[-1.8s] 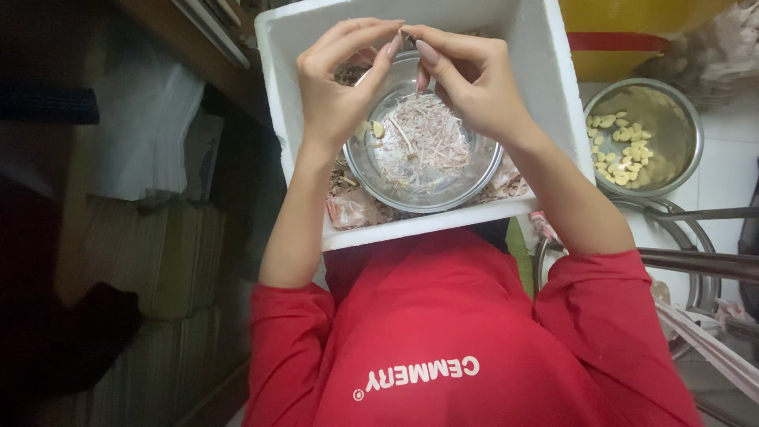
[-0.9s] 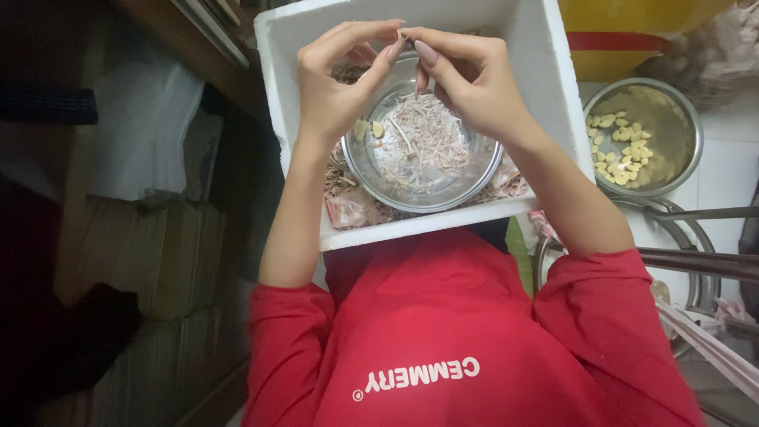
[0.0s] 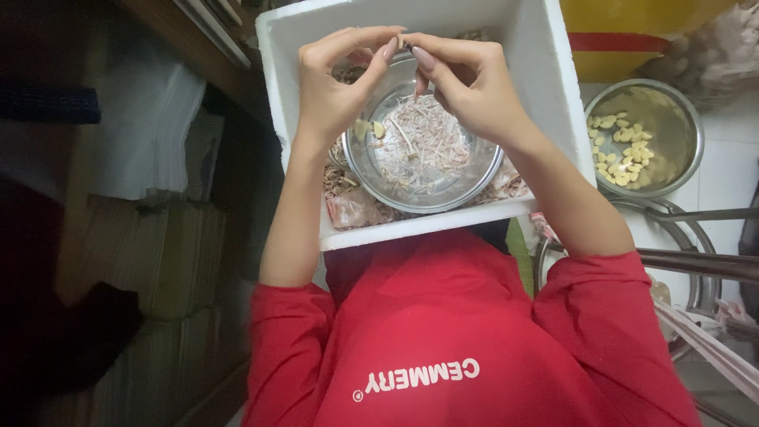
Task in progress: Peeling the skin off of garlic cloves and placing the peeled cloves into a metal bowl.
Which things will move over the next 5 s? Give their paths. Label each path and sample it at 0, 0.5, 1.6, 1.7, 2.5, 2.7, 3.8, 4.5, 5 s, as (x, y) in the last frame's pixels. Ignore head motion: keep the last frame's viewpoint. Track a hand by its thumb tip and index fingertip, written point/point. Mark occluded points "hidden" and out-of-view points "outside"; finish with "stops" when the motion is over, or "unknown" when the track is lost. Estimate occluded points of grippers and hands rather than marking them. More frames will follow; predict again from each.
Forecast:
small dark knife: (408, 47) (408, 49) (416, 62) (416, 63) (414, 65) (415, 66) (413, 40) stops
right hand: (420, 59)/(401, 39) (421, 60)/(401, 41) (423, 60)/(400, 50) (422, 62)/(399, 51) (423, 67)/(400, 54) (421, 68)/(399, 54) (411, 60)/(400, 8) (409, 59)/(398, 11) (412, 58)/(398, 19)

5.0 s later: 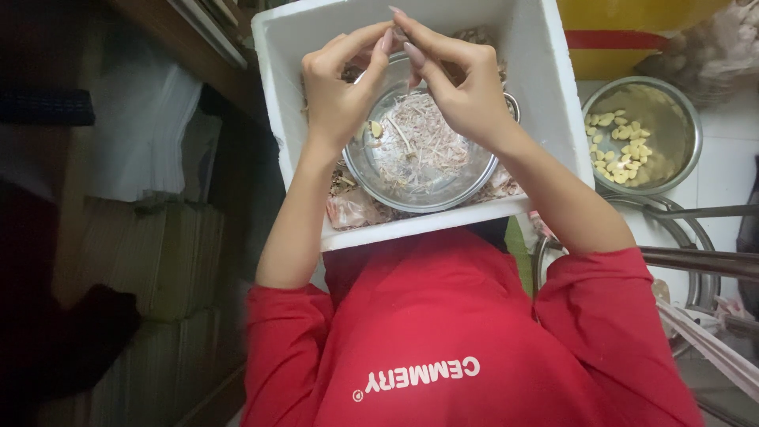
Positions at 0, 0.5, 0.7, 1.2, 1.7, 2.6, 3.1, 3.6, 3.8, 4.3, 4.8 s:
small dark knife: (407, 42) (426, 26) (430, 24) (440, 15) (426, 32) (411, 38) (421, 45) (428, 61) (433, 53) (433, 66) (423, 83)
left hand: (388, 45)/(392, 23) (390, 45)/(394, 27) (390, 46)/(394, 28) (405, 59)/(403, 55) (369, 27)/(373, 18) (356, 34)/(382, 46) (408, 106)/(390, 25) (402, 138)/(416, 22) (404, 145)/(411, 28) (370, 128)/(382, 108) (377, 122)/(385, 112)
right hand: (409, 57)/(394, 17) (422, 46)/(414, 7) (426, 44)/(417, 4) (436, 31)/outside (424, 47)/(409, 10) (412, 55)/(400, 13) (423, 56)/(414, 29) (422, 81)/(419, 54) (432, 67)/(429, 44) (426, 79)/(417, 37) (418, 103)/(406, 63)

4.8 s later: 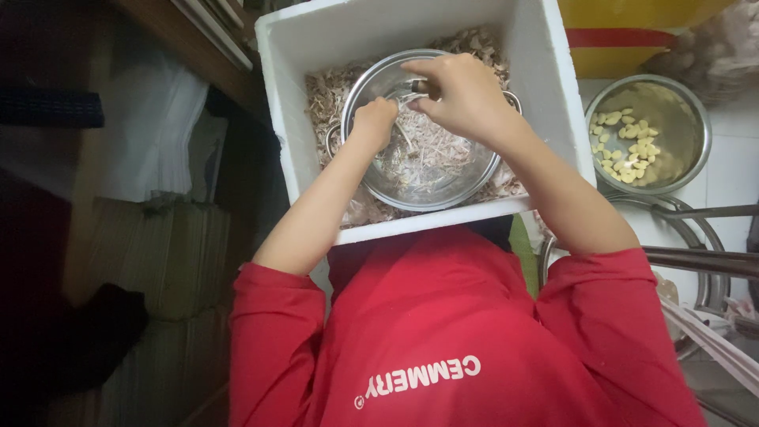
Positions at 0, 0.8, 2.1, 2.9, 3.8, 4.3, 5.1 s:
pale garlic clove: hidden (399, 41) (387, 38) (386, 39) (388, 43) (385, 42) (376, 44)
small dark knife: (422, 85) (451, 28) (407, 47) (406, 48) (403, 48) (412, 32) (400, 54)
left hand: (378, 124)/(386, 115) (404, 48)/(407, 23) (376, 41)/(385, 24) (379, 42)/(382, 20) (382, 45)/(378, 30) (380, 42)/(385, 24) (365, 34)/(390, 31)
right hand: (417, 106)/(406, 66) (419, 43)/outside (418, 61)/(395, 22) (415, 66)/(394, 26) (415, 64)/(393, 29) (422, 54)/(402, 17) (411, 67)/(391, 38)

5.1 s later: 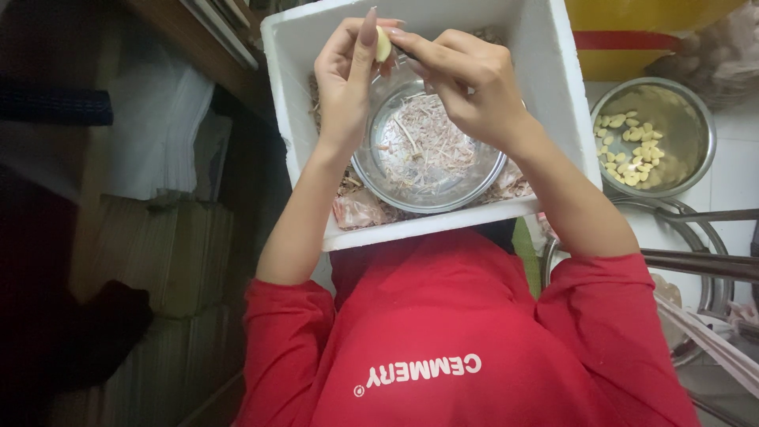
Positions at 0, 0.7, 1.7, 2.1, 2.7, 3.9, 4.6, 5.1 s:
small dark knife: (406, 55) (400, 57) (427, 34) (420, 54) (409, 49) (417, 41) (412, 58) (415, 44)
left hand: (371, 35)/(396, 32) (371, 36)/(396, 31) (374, 38)/(407, 41) (372, 38)/(398, 30) (379, 45)/(398, 35) (371, 38)/(395, 30) (365, 36)/(385, 26) (379, 40)/(388, 14)
right hand: (416, 67)/(397, 39) (415, 71)/(392, 40) (439, 56)/(415, 12) (419, 69)/(401, 18) (418, 66)/(396, 31) (421, 60)/(405, 25) (414, 73)/(393, 30) (422, 61)/(403, 25)

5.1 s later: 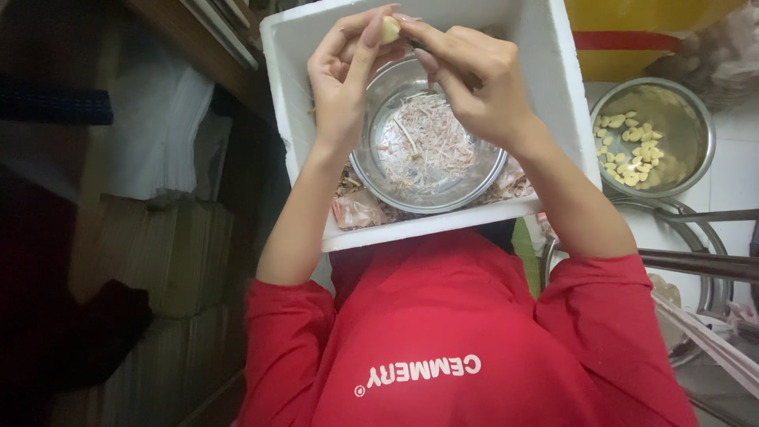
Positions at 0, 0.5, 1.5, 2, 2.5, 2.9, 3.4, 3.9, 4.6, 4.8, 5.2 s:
pale garlic clove: (389, 31) (392, 31) (393, 38) (394, 42) (393, 43) (389, 46) (388, 49) (389, 51) (388, 55) stops
small dark knife: (415, 43) (419, 38) (416, 44) (415, 48) (413, 50) (406, 53) (407, 55) (409, 57) (407, 59) stops
left hand: (379, 38)/(388, 13) (389, 46)/(388, 14) (383, 46)/(385, 20) (383, 49)/(385, 28) (382, 49)/(383, 27) (374, 45)/(381, 32) (378, 46)/(380, 32) (382, 46)/(381, 32) (378, 45)/(380, 36) stops
right hand: (422, 59)/(403, 23) (424, 57)/(408, 15) (423, 65)/(405, 16) (423, 69)/(405, 22) (421, 68)/(402, 21) (411, 65)/(397, 28) (409, 68)/(395, 28) (410, 70)/(397, 29) (410, 71)/(399, 30) (404, 74)/(396, 32) (404, 73)/(397, 33)

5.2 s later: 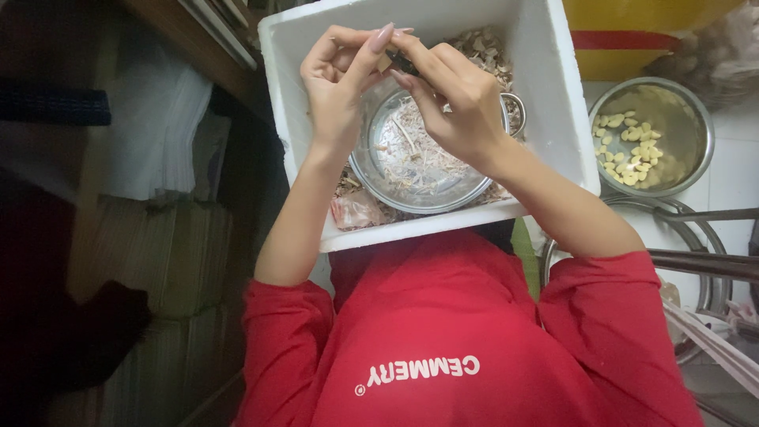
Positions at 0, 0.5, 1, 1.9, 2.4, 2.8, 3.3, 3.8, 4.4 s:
pale garlic clove: (384, 59) (389, 50) (398, 38) (386, 51) (387, 51) (395, 47) (390, 49) (391, 50) (393, 40)
small dark knife: (403, 64) (406, 63) (417, 45) (406, 63) (403, 61) (410, 56) (404, 58) (408, 53) (416, 43)
left hand: (380, 47)/(378, 42) (382, 49)/(380, 41) (383, 56)/(398, 17) (393, 75)/(392, 51) (399, 77)/(396, 55) (402, 74)/(397, 18) (399, 75)/(393, 41) (404, 75)/(400, 36) (404, 66)/(393, 19)
right hand: (402, 74)/(395, 34) (408, 73)/(400, 22) (415, 57)/(410, 12) (407, 74)/(393, 29) (410, 75)/(396, 33) (410, 69)/(398, 27) (408, 73)/(391, 33) (418, 70)/(392, 27) (420, 58)/(403, 20)

